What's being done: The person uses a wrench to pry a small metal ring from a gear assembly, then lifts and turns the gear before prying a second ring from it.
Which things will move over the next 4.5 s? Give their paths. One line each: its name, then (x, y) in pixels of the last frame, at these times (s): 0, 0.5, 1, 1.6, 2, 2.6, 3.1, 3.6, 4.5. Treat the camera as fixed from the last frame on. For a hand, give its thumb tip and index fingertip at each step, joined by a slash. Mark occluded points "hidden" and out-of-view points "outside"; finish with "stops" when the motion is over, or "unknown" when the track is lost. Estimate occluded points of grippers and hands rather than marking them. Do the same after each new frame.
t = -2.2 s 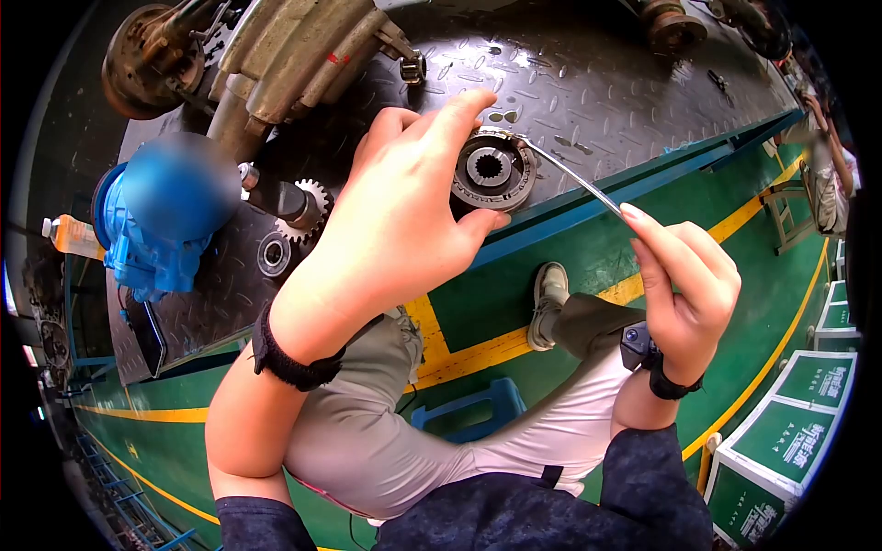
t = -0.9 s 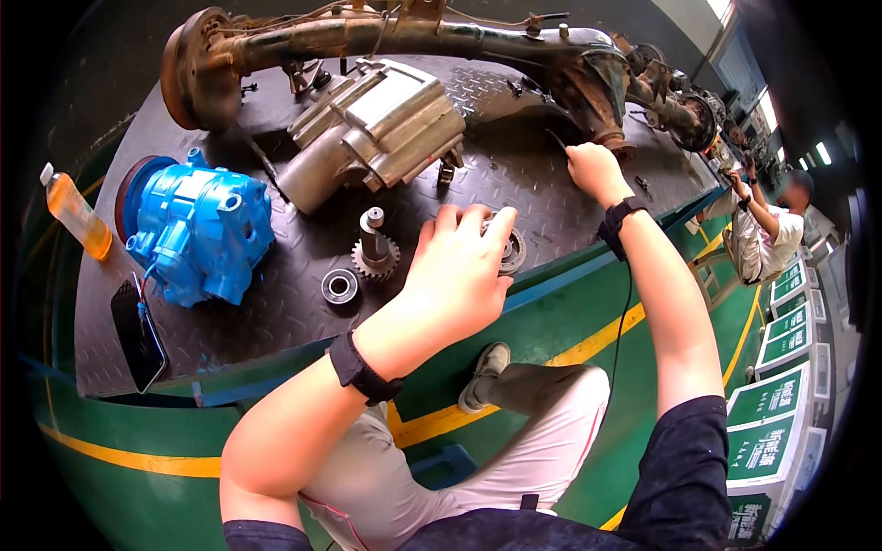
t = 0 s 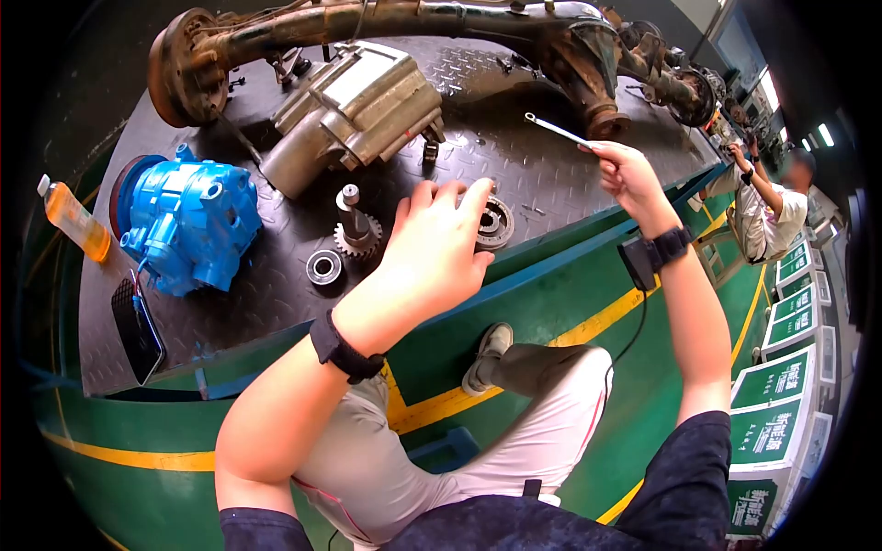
silver ring wrench: (560, 131) (560, 216) (557, 223) (568, 220) (556, 219) (559, 219) (558, 222) (558, 224) (589, 227)
right hand: (596, 146)/(583, 147) (604, 228)/(588, 227) (593, 235)/(581, 231) (606, 242)/(602, 230) (596, 232)/(591, 224) (597, 236)/(593, 226) (596, 239)/(593, 228) (595, 240)/(593, 230) (602, 252)/(603, 243)

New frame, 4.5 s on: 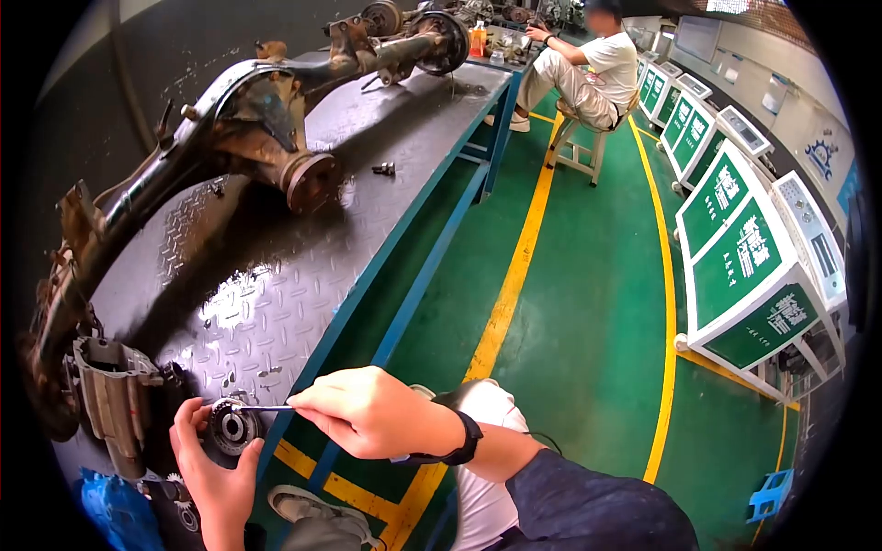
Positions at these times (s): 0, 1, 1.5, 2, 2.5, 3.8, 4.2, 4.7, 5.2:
silver ring wrench: (269, 408) (265, 412) (242, 409) (235, 412) (237, 408) (227, 414) (222, 412) (242, 403) (256, 416)
left hand: (250, 452)/(196, 401) (243, 440)/(186, 404) (247, 448)/(185, 395) (243, 456)/(177, 392) stops
right hand: (308, 414)/(301, 405) (308, 412)/(300, 408) (287, 416)/(275, 410) (280, 420)/(264, 411) (282, 417)/(267, 409) (271, 420)/(251, 409) (264, 415)/(245, 404) (286, 406)/(267, 396) (300, 414)/(282, 406)

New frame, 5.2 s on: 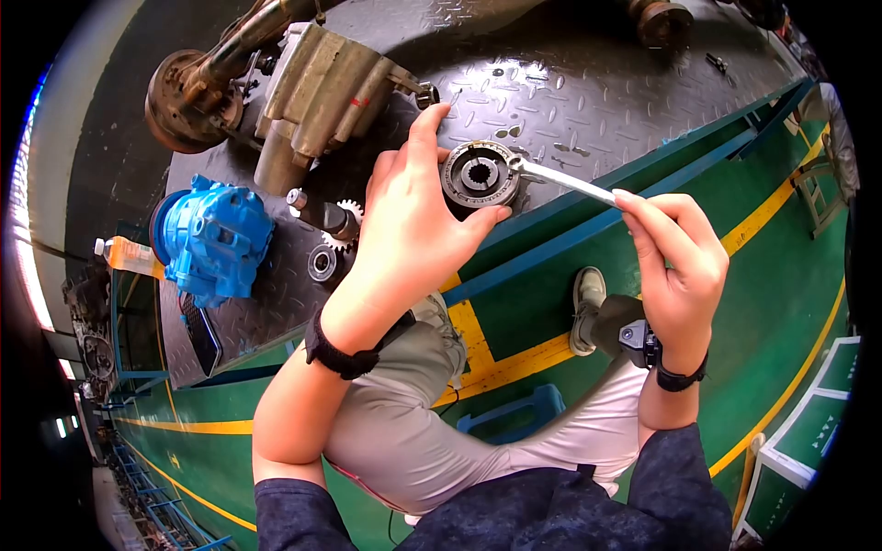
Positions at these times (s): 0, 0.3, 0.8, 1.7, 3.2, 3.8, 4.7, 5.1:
silver ring wrench: (569, 182) (551, 150) (589, 105) hidden (580, 32) (590, 165) (573, 156) (568, 162)
left hand: (490, 212)/(444, 107) (490, 213)/(447, 107) (484, 213)/(450, 105) (460, 215)/(441, 147) (451, 240)/(416, 149) (452, 233)/(430, 134) (458, 234)/(434, 133) (466, 227)/(442, 124)
right hand: (628, 213)/(625, 190) (605, 185)/(604, 168) (651, 132)/(626, 115) (601, 29)/(580, 17) (616, 32)/(623, 52) (660, 172)/(636, 186) (639, 163)/(623, 167) (633, 170)/(624, 167)

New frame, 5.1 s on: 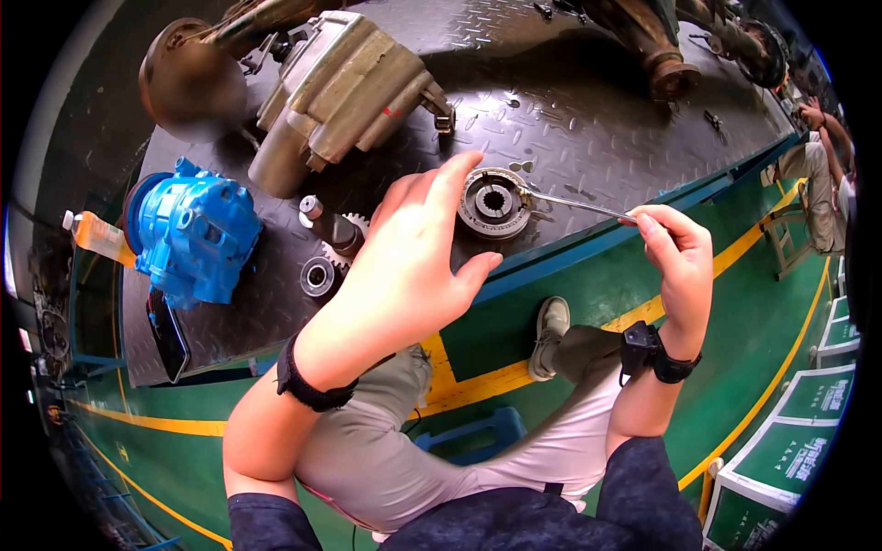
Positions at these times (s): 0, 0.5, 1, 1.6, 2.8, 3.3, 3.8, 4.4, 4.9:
silver ring wrench: (580, 205) (585, 231) (586, 228) (592, 226) (591, 213) (590, 210) (594, 223) (591, 231) (628, 100)
left hand: (483, 258)/(479, 154) (492, 255)/(494, 137) (496, 241)/(485, 123) (497, 242)/(485, 129) (506, 244)/(482, 135) (502, 244)/(484, 136) (500, 244)/(485, 137) (504, 243)/(487, 139) (509, 245)/(484, 135)
right hand: (640, 221)/(630, 216) (644, 250)/(639, 245) (641, 249)/(638, 243) (644, 253)/(643, 246) (649, 231)/(636, 233) (644, 228)/(623, 238) (650, 235)/(629, 250) (645, 239)/(627, 253) (670, 118)/(657, 125)

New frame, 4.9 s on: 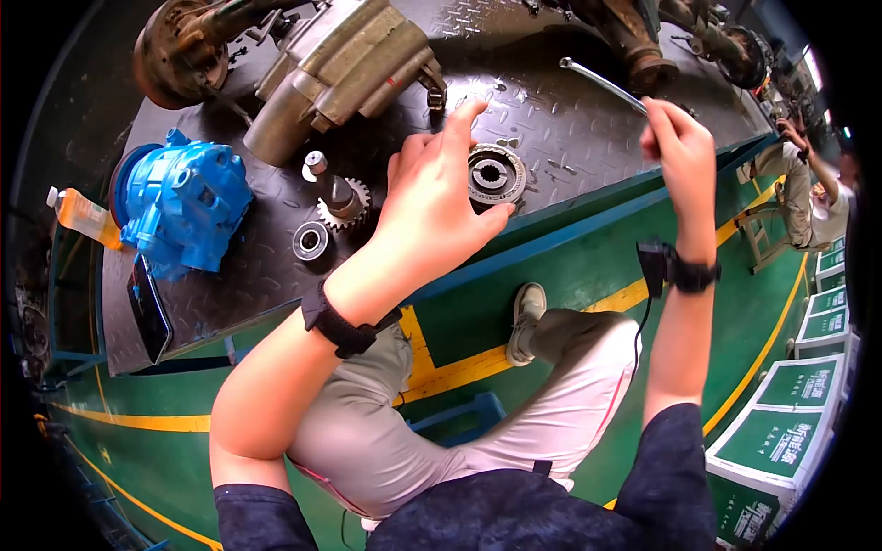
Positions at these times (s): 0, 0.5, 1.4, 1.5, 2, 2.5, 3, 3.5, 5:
silver ring wrench: (609, 85) (562, 59) (564, 64) (563, 69) (596, 170) (575, 193) (568, 184) (592, 96) (576, 60)
left hand: (499, 210)/(480, 106) (481, 218)/(453, 101) (483, 223)/(450, 100) (482, 225)/(450, 100) (479, 223)/(454, 101) (488, 226)/(462, 95) (485, 226)/(460, 93) (484, 226)/(471, 101) (488, 204)/(456, 93)
right hand: (647, 102)/(636, 109) (572, 81)/(576, 73) (582, 75)/(583, 73) (588, 75)/(584, 76) (648, 186)/(628, 177) (623, 201)/(604, 195) (618, 197)/(602, 191) (632, 122)/(620, 115) (596, 66)/(599, 69)

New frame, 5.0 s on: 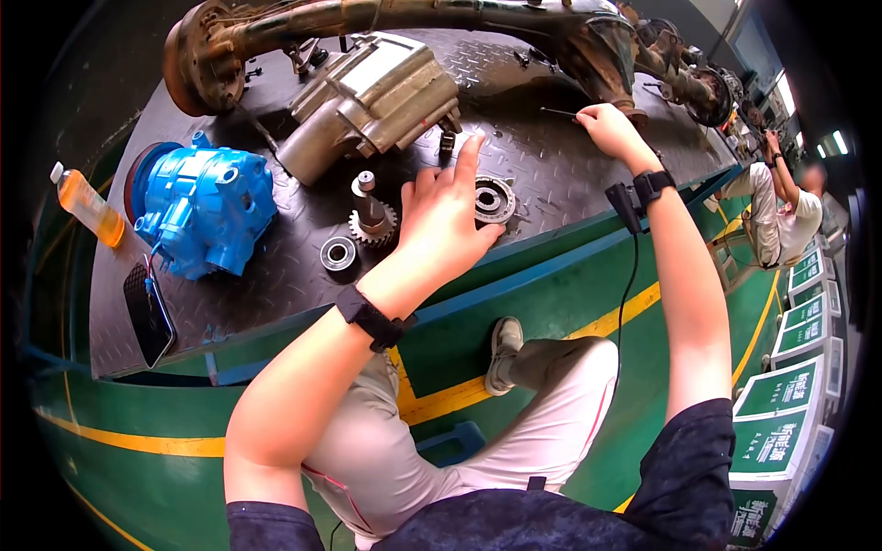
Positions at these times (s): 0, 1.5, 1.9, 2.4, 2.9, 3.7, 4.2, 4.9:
silver ring wrench: (561, 112) (557, 220) (547, 231) (532, 230) (550, 229) (537, 231) (546, 230) (549, 232)
right hand: (578, 117)/(580, 119) (595, 230)/(581, 226) (586, 239)/(571, 236) (573, 240)/(560, 237) (588, 242)/(577, 236) (576, 251)/(570, 238) (581, 249)/(576, 236) (587, 245)/(576, 240)

